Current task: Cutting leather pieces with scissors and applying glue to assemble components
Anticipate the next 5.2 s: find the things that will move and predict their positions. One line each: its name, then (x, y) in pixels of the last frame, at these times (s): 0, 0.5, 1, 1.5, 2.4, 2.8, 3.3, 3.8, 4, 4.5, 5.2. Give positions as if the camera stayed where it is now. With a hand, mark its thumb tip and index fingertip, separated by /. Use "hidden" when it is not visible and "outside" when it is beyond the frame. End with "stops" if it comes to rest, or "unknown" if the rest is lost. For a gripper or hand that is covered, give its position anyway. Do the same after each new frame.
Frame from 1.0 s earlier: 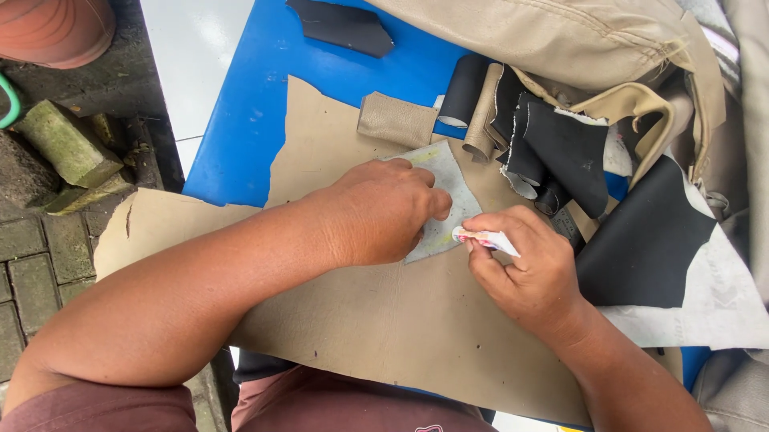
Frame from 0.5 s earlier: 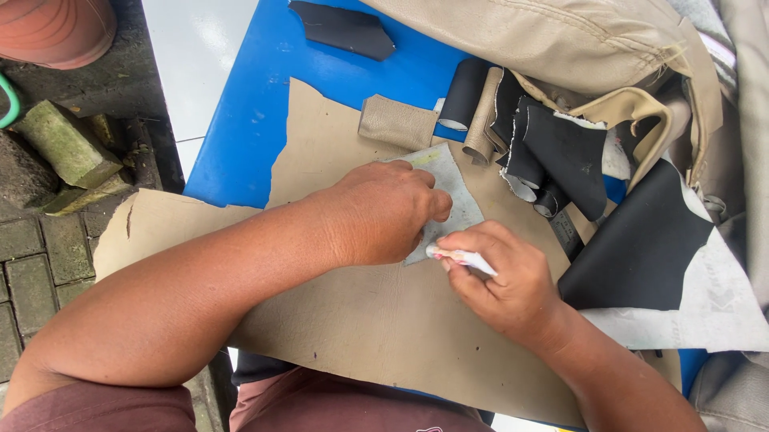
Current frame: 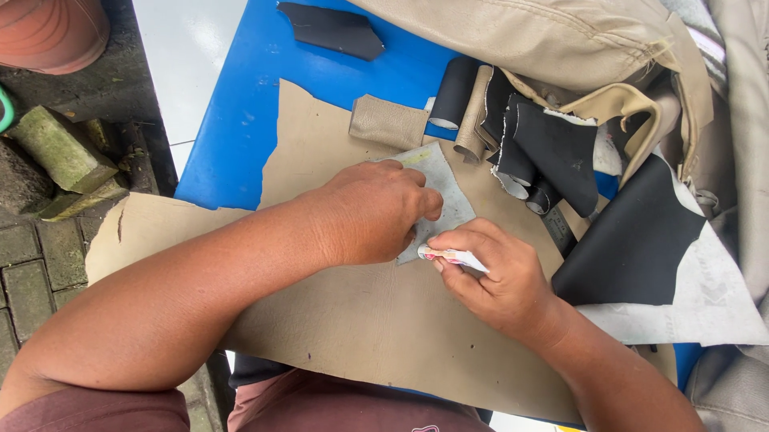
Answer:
black leather piece with grey backing: (437, 200) (437, 200) (425, 199) (427, 247) (411, 230) (414, 230) (414, 233) (420, 235) (431, 247) (463, 266) (455, 248)
small white glue tube: (455, 257) (461, 255) (510, 219) (508, 219) (501, 226) (534, 229) (524, 208) stops
left hand: (407, 231)/(424, 220) (409, 232)/(422, 218) (398, 237)/(397, 242) (390, 294)/(379, 285) (370, 215)/(356, 210) (370, 213)/(360, 206) (388, 207)/(374, 193) (405, 234)/(394, 202) (419, 239)/(420, 223) (442, 257)/(448, 238) (432, 233)/(437, 219)
right hand: (439, 253)/(430, 241) (442, 252)/(432, 235) (509, 239)/(522, 178) (483, 245)/(477, 245) (499, 211)/(496, 205) (534, 251)/(543, 227) (445, 248)/(447, 223) (445, 241)/(448, 212) (452, 246)/(460, 202) (483, 253)/(469, 234) (470, 256)/(461, 230)

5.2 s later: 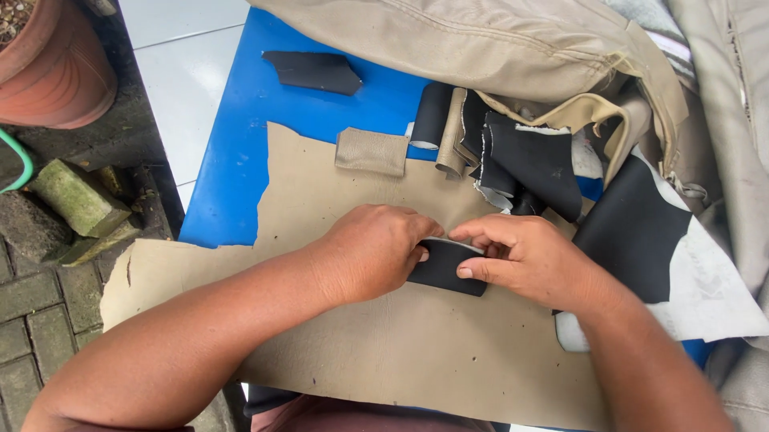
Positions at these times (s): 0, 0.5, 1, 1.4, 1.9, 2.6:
black leather piece with grey backing: (447, 264) (450, 275) (466, 220) (472, 230) (458, 235) (513, 158)
left hand: (423, 252)/(428, 238) (438, 259)/(440, 256) (444, 252)/(441, 161) (452, 243)/(469, 199) (444, 204)/(441, 223) (373, 156)/(375, 163)
right hand: (462, 270)/(452, 246) (453, 265)/(456, 259) (478, 243)/(486, 195) (475, 258)/(494, 187) (480, 233)/(476, 228) (504, 209)/(514, 196)

